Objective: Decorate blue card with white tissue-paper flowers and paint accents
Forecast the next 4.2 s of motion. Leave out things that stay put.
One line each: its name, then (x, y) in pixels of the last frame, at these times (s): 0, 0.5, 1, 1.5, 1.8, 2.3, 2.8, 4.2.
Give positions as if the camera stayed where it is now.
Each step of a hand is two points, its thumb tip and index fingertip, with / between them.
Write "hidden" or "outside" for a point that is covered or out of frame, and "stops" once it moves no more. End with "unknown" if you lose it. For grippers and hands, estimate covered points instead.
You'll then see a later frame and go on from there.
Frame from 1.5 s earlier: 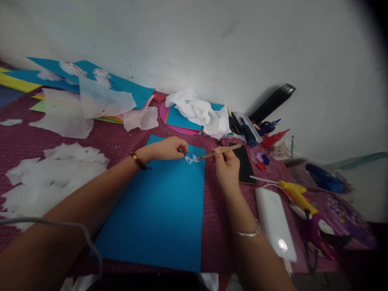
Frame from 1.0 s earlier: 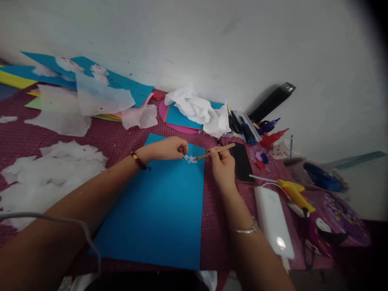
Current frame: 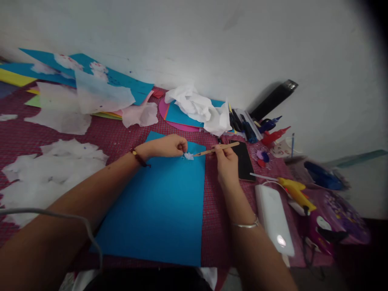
small white tissue piece: hidden hidden hidden hidden hidden (91, 140) (140, 150) (182, 154)
left hand: (179, 154)/(184, 154) (117, 135)/(119, 137) (93, 154)/(99, 158) (94, 150)/(105, 158) (90, 151)/(95, 158) (81, 144)/(86, 141) (135, 159)/(131, 157) (176, 157)/(174, 161)

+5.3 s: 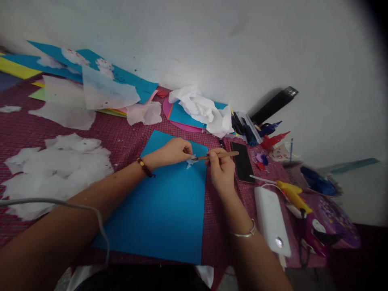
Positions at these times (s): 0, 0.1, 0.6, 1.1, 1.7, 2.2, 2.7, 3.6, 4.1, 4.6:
small white tissue piece: hidden hidden hidden hidden hidden hidden hidden (92, 147) (93, 146) (101, 146)
left hand: (190, 156)/(190, 159) (190, 156)/(190, 159) (184, 146)/(189, 144) (183, 147)/(188, 146) (183, 147)/(188, 146) (184, 147)/(187, 146) (183, 147)/(188, 145) (86, 151)/(80, 152) (87, 149)/(81, 149) (99, 144)/(91, 146)

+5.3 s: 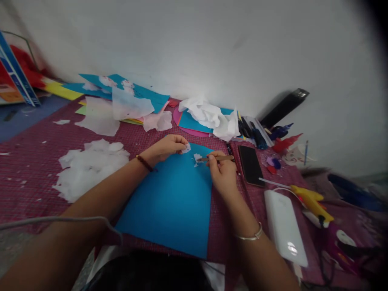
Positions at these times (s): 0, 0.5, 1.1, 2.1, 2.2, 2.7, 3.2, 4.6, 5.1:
wooden paintbrush: (216, 159) (219, 158) (222, 156) (210, 160) (207, 160) (220, 158) (223, 157) (223, 156) (216, 159)
small white tissue piece: (186, 149) (196, 158) (195, 159) (195, 157) (195, 157) (195, 158) (195, 158) hidden hidden
left hand: (187, 149)/(187, 148) (191, 159)/(196, 155) (190, 158)/(192, 160) (192, 149)/(194, 150) (192, 149)/(194, 150) (191, 149)/(194, 149) (168, 151)/(171, 153) (187, 152)/(190, 146) (186, 149)/(184, 147)
right hand: (211, 156)/(207, 159) (214, 154)/(211, 157) (218, 153)/(214, 155) (203, 158)/(200, 160) (202, 159)/(198, 161) (215, 155)/(211, 157) (217, 154)/(214, 158) (219, 153)/(213, 156) (211, 156)/(206, 160)

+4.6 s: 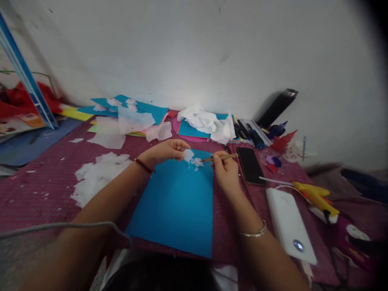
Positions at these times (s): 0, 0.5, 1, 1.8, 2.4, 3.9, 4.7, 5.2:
wooden paintbrush: (219, 158) (213, 162) (214, 161) (216, 159) (211, 161) (223, 157) stops
small white tissue piece: (189, 154) (183, 155) (181, 152) (195, 165) stops
left hand: (186, 157)/(189, 151) (185, 155)/(183, 153) (184, 151)/(183, 148) (194, 164)/(194, 164) (192, 162)/(194, 160) (133, 153)/(137, 154) (131, 150)/(131, 150) (111, 153)/(111, 154)
right hand: (215, 155)/(211, 159) (208, 158)/(204, 163) (208, 158)/(205, 163) (211, 156)/(208, 159) (206, 159)/(203, 163) (217, 153)/(214, 157) stops

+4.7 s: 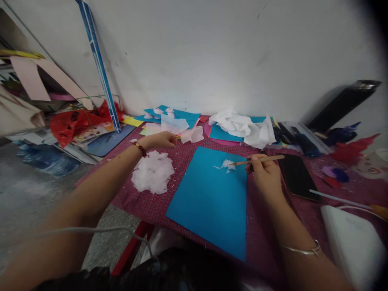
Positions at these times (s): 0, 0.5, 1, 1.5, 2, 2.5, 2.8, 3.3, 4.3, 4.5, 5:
wooden paintbrush: (258, 160) (256, 160) (255, 161) (254, 160) (246, 162) (248, 163) (255, 161) (258, 162) (240, 166) (247, 164) (252, 162)
small white tissue piece: hidden (160, 150) (180, 156) (195, 150) (222, 154) (226, 167) (229, 166) (231, 166) (228, 162) stops
small white tissue square: hidden hidden (184, 161) (193, 174) stops
small white tissue square: hidden hidden (183, 160) (187, 170) stops
left hand: (171, 148)/(171, 149) (157, 150)/(156, 151) (177, 160)/(177, 160) (196, 154)/(193, 154) (222, 154)/(222, 153) (223, 166)/(223, 167) (223, 163)/(225, 165) (223, 163)/(226, 164) (219, 159)/(226, 159) (220, 158)/(226, 158) (202, 152)/(204, 152)
right hand: (252, 155)/(248, 160) (249, 157)/(246, 161) (249, 157)/(245, 161) (250, 156)/(246, 161) (239, 160)/(235, 164) (242, 159)/(239, 161) (250, 157)/(246, 160) (250, 158)/(246, 160) (234, 165)/(230, 165) (241, 162)/(237, 164) (246, 159)/(243, 163)

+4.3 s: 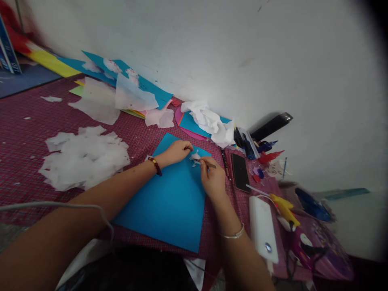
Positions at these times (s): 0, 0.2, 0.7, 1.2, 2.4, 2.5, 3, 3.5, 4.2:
wooden paintbrush: (207, 163) (214, 162) (218, 161) (221, 161) (218, 160) (218, 161) (218, 161) (215, 162) (207, 162)
small white tissue square: (157, 168) (157, 168) (157, 168) (157, 169) (172, 161) (182, 160) (189, 161) (192, 162) (195, 157)
left hand: (187, 152)/(193, 153) (188, 152)/(193, 152) (172, 142)/(174, 143) (153, 164)/(156, 166) (171, 160)/(170, 158) (180, 158)/(179, 154) (188, 158)/(189, 161) (192, 159)/(191, 160) (189, 149)/(190, 149)
right hand: (202, 161)/(197, 161) (210, 160)/(205, 161) (215, 158)/(210, 160) (216, 157)/(212, 160) (214, 158)/(209, 160) (215, 158)/(210, 160) (216, 158)/(211, 160) (209, 158)/(204, 161) (204, 161)/(198, 160)

